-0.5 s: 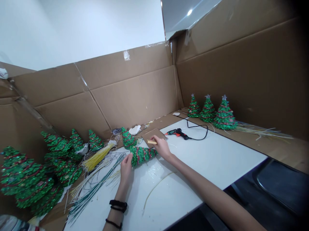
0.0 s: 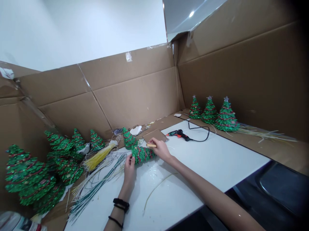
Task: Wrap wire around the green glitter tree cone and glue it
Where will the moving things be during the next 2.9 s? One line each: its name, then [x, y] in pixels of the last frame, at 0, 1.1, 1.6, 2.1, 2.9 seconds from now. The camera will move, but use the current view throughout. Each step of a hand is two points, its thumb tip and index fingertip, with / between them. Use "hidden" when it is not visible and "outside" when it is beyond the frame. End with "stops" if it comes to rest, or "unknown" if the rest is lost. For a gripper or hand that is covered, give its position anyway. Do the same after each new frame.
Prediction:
wooden-handled craft tool: [152, 146] [147, 154] [145, 161] [143, 161] [142, 166]
right hand: [152, 146]/[149, 145] [147, 155]/[145, 156] [146, 158]/[146, 158] [147, 156]/[142, 154] [144, 160]/[136, 154]

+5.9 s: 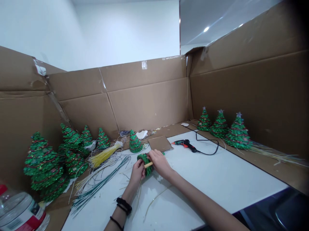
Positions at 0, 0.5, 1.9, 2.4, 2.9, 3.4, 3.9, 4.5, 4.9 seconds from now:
wooden-handled craft tool: [148, 165] [152, 161] [153, 161] [156, 158] [154, 162] [152, 160] [172, 138] [185, 141] [167, 152]
hot glue gun: [185, 144] [185, 144] [185, 144] [185, 144] [185, 144] [185, 144] [185, 144] [182, 136] [160, 145]
right hand: [148, 157]/[149, 160] [152, 157]/[152, 160] [155, 157]/[155, 157] [155, 156]/[155, 157] [153, 158]/[153, 159] [150, 159]/[151, 161] [177, 138]/[175, 137] [183, 140]/[186, 138] [162, 150]/[162, 143]

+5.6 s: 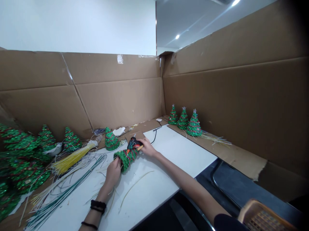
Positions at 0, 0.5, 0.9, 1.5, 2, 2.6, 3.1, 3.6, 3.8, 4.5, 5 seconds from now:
wooden-handled craft tool: [140, 148] [140, 148] [140, 148] [141, 147] [156, 135] [157, 138] [143, 141] [132, 153] stops
hot glue gun: [133, 143] [133, 143] [133, 143] [133, 143] [153, 132] [155, 136] stops
left hand: [120, 159]/[122, 163] [120, 159]/[122, 163] [120, 159]/[122, 163] [121, 159]/[122, 163] [123, 158]/[125, 160] [124, 159]/[126, 158] [123, 160]/[124, 163] [123, 161]/[122, 164] [123, 161]/[122, 165] [122, 163]/[119, 166] [125, 160]/[127, 159]
right hand: [135, 147]/[136, 141] [136, 147]/[136, 141] [138, 146]/[136, 141] [138, 146]/[136, 141] [154, 135]/[157, 133] [157, 138]/[160, 137] [141, 139]/[141, 137] [126, 152]/[126, 150] [124, 154]/[125, 153] stops

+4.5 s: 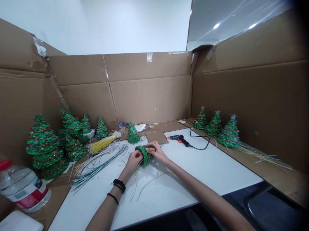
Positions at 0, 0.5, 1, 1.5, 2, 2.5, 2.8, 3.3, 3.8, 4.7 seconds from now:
wooden-handled craft tool: [152, 149] [152, 150] [152, 150] [151, 150] [152, 149] [151, 149] [150, 148] [151, 149] [150, 150] [164, 146]
left hand: [143, 156]/[140, 158] [146, 153]/[147, 153] stops
right hand: [146, 149]/[146, 147] [147, 149]/[145, 147] [147, 149]/[145, 146] [146, 149]/[145, 147] [146, 149]/[146, 147] [146, 149]/[146, 147] [146, 149]/[146, 147] [146, 149]/[146, 147] [146, 149]/[146, 148] [156, 141]/[157, 152]

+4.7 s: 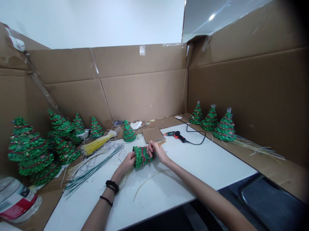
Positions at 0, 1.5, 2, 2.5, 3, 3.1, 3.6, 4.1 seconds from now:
wooden-handled craft tool: [159, 144] [153, 176] [150, 180] [149, 180] [150, 178] [157, 170] [150, 153] [149, 153]
left hand: [141, 156]/[144, 157] [137, 157]/[142, 154] [138, 157]/[141, 155] [137, 158]/[138, 158] [136, 158]/[137, 160] [136, 158]/[137, 160] stops
right hand: [150, 140]/[152, 151] [143, 163]/[146, 170] [142, 165]/[142, 172] [141, 166]/[142, 172] [142, 164]/[144, 172] [146, 158]/[148, 167] [139, 154]/[144, 153] [140, 155]/[144, 152]

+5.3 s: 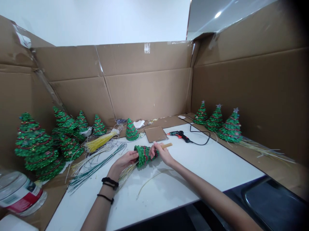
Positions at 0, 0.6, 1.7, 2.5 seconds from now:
wooden-handled craft tool: [165, 146] [163, 147] [151, 148] [138, 184]
left hand: [140, 156]/[143, 156] [141, 157]/[144, 156] [141, 156]/[136, 159] [99, 189]/[102, 182]
right hand: [154, 141]/[153, 157] [152, 143]/[153, 157] [144, 144]/[147, 159] [143, 184]/[143, 187]

